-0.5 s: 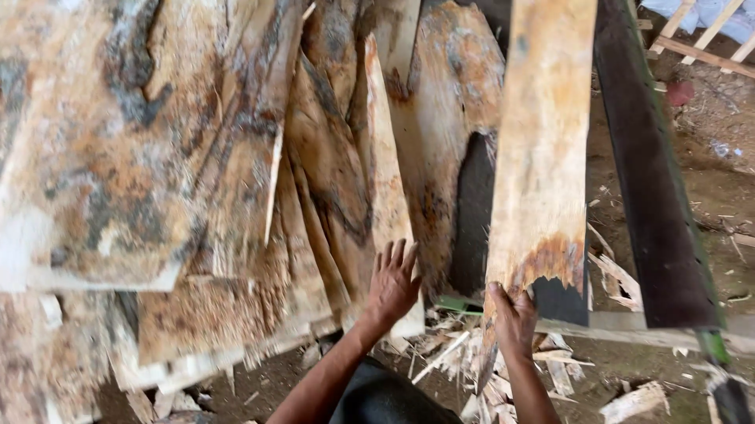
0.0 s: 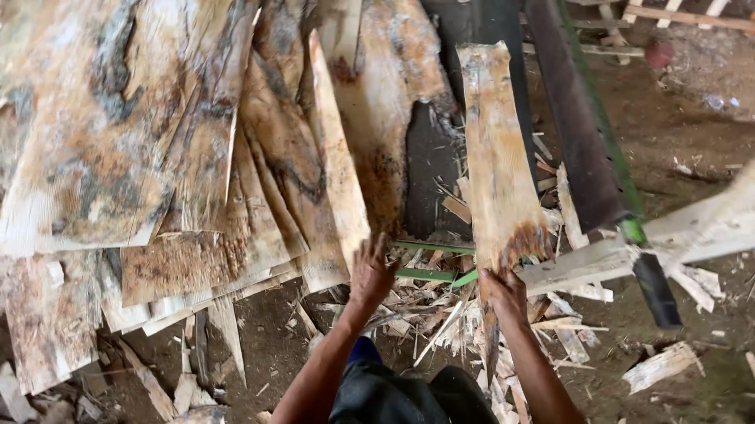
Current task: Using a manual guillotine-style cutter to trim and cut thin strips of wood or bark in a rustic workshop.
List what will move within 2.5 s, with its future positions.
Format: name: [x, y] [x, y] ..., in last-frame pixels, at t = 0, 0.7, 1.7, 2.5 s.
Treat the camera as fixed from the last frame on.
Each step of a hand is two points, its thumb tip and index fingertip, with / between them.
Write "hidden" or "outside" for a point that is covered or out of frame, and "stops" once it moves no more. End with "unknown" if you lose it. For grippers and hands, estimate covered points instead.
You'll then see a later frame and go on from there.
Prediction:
long pale wood strip with a ragged dark end: [500, 165] [519, 204] [530, 158] [522, 155]
green cutter blade arm with black handle: [586, 135] [586, 135] [572, 173] [542, 176]
left hand: [407, 261]/[384, 234] [484, 313]/[485, 299] [501, 265]/[495, 258] [504, 267]/[498, 253]
right hand: [484, 270]/[489, 279] [547, 318]/[538, 315] [616, 328]/[630, 306] [575, 332]/[580, 314]

